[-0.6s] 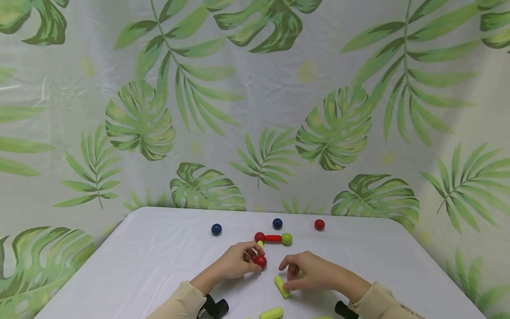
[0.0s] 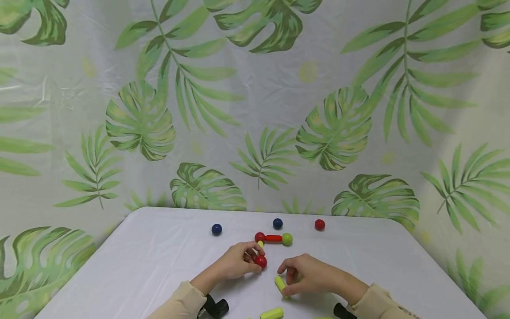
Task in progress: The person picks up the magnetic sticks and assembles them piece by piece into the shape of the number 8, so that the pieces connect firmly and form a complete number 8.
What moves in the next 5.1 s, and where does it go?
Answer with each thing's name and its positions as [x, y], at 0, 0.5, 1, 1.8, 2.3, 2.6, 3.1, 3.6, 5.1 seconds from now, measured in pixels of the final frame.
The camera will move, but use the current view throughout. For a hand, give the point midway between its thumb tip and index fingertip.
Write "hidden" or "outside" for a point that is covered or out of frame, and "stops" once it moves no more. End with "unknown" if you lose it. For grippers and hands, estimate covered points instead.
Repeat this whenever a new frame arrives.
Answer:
yellow magnetic stick: [282, 286] [281, 286] [279, 284] [279, 266] [276, 263] stops
right hand: [283, 283] [282, 286] [283, 285] [282, 268] [280, 265] [278, 264] [278, 264] [278, 264] [319, 221]

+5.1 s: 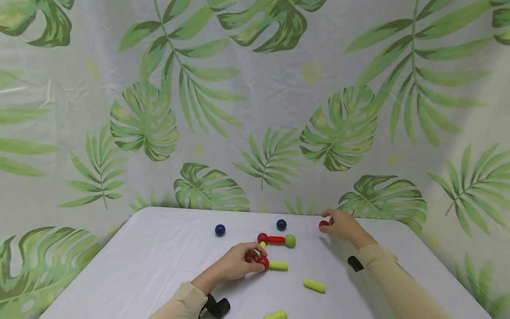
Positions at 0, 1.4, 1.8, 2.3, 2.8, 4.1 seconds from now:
red magnetic ball: [324, 226] [326, 230] [328, 232] [326, 236] [322, 244] [302, 262]
right hand: [324, 222] [329, 230] [330, 232] [328, 238] [324, 247] [303, 263]

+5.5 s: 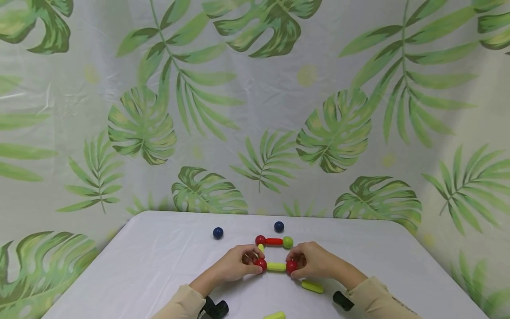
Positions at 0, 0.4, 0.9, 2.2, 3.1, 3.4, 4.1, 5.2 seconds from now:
yellow magnetic stick: [312, 286] [312, 286] [312, 286] [311, 286] [317, 278] [317, 268] [310, 250] [292, 251]
left hand: [266, 262] [266, 263] [267, 263] [267, 263] [264, 251] [263, 244] stops
right hand: [292, 269] [291, 270] [300, 267] [310, 284] [319, 276] [318, 266] [312, 248] [295, 247]

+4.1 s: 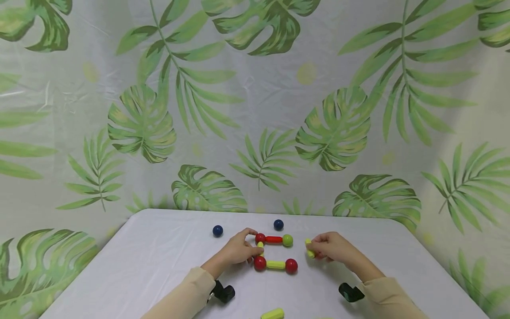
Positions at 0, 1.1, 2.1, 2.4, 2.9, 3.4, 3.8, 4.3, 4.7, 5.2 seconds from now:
yellow magnetic stick: [309, 248] [291, 249] [291, 251] [290, 251] [289, 252] [289, 251] [289, 249] [290, 249] [290, 250] hidden
right hand: [311, 246] [294, 245] [293, 250] [292, 251] [292, 252] [292, 251] [293, 249] [294, 249] [297, 245] [285, 247]

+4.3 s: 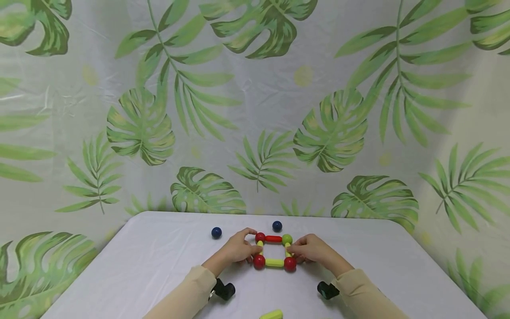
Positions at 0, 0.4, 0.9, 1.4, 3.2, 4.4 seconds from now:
left hand: [264, 241] [262, 241] [258, 249] [252, 273] unknown
right hand: [292, 250] [296, 246] [284, 248] [270, 256] [264, 259] [264, 258]

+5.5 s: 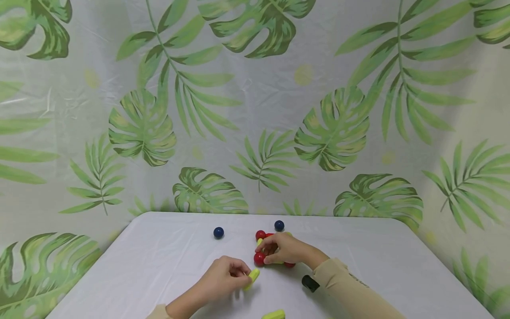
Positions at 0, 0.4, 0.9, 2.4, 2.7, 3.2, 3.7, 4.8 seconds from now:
left hand: [256, 278] [254, 274] [256, 274] [263, 273] [263, 273] [260, 267] [239, 233] [223, 227]

